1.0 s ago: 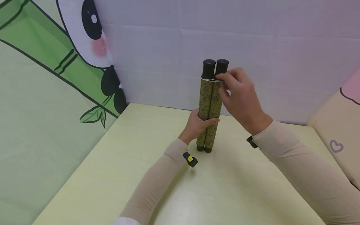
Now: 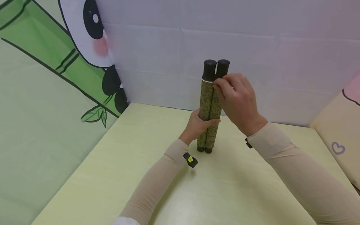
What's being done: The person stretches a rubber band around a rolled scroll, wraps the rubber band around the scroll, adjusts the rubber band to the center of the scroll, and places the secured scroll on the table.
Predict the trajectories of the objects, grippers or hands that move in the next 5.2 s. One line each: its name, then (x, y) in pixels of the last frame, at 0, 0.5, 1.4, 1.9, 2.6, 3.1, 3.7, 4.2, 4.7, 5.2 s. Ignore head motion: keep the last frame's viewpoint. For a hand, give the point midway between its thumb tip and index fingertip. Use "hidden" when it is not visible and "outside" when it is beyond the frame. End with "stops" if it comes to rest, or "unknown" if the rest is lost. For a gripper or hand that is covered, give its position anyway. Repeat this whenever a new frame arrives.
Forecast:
rolled patterned scroll with dark end caps: (210, 109) (210, 110) (211, 110) (210, 110) (209, 111) (210, 112) (212, 114) (218, 130) (224, 144) (223, 143)
thin white rubber band: (210, 82) (211, 87) (215, 87) (209, 88) (206, 89) (212, 91) (215, 91) (222, 89) (229, 104) (225, 105)
left hand: (212, 114) (211, 115) (212, 115) (212, 114) (212, 115) (212, 117) (213, 121) (222, 130) (228, 141) (227, 140)
right hand: (210, 84) (214, 88) (221, 91) (205, 95) (207, 94) (221, 90) (216, 98) (226, 93) (223, 98) (215, 103)

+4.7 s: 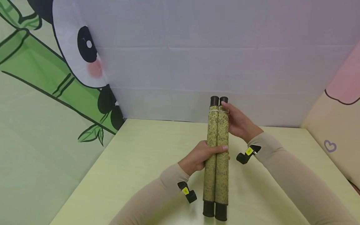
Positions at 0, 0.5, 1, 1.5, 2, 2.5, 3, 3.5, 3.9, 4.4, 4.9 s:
thin white rubber band: (218, 111) (215, 112) (214, 113) (217, 114) (215, 116) (213, 117) (214, 118) (216, 120) (213, 121) stops
right hand: (213, 106) (206, 111) (206, 114) (209, 108) (206, 113) (205, 116) (204, 114) (207, 117) (206, 121) (207, 114) (205, 118)

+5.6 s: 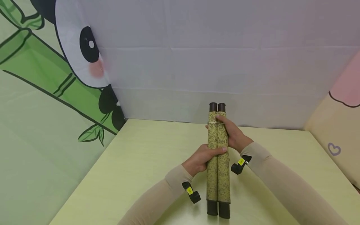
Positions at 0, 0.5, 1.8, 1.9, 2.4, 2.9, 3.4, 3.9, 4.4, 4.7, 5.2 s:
right hand: (208, 116) (205, 118) (207, 120) (207, 121) (206, 126) (210, 115) (208, 122) (207, 124) (208, 116) (207, 119) (207, 127)

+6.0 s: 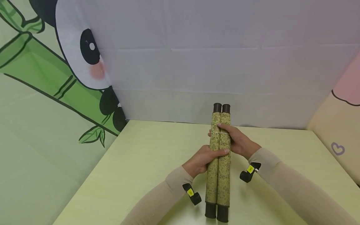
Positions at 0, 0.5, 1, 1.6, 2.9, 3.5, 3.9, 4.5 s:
thin white rubber band: (219, 133) (216, 133) (219, 134) (221, 137) (219, 143) (221, 139) (221, 139) (217, 137)
left hand: (223, 150) (222, 152) (222, 151) (224, 154) (223, 157) (221, 171) (222, 176) (222, 171)
right hand: (210, 125) (211, 131) (210, 137) (210, 126) (210, 130) (211, 126) (210, 127) (207, 134)

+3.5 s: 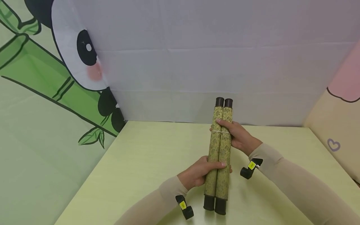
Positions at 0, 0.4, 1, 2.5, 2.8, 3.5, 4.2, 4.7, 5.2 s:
rolled patterned scroll with dark end caps: (220, 148) (220, 149) (219, 146) (219, 139) (219, 140) (220, 144) (219, 144) (217, 138) (220, 137)
thin white rubber band: (220, 132) (220, 132) (217, 130) (215, 124) (215, 126) (220, 134) (218, 134) (217, 132) (220, 131)
left hand: (223, 162) (224, 167) (224, 162) (224, 154) (225, 155) (225, 162) (224, 161) (224, 154) (226, 154)
right hand: (211, 120) (209, 121) (207, 128) (206, 122) (206, 126) (211, 116) (206, 127) (204, 136) (210, 119)

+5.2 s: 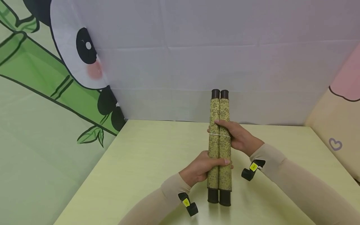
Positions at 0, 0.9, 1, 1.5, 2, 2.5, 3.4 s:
rolled patterned scroll with dark end caps: (219, 141) (218, 139) (216, 138) (217, 136) (216, 136) (218, 130) (219, 126)
thin white rubber band: (219, 134) (215, 135) (216, 135) (217, 133) (213, 133) (214, 129) (218, 127)
left hand: (224, 159) (223, 155) (222, 153) (222, 153) (221, 152) (224, 145) (225, 141)
right hand: (209, 121) (204, 137) (203, 140) (208, 121) (204, 126) (206, 129) (209, 121)

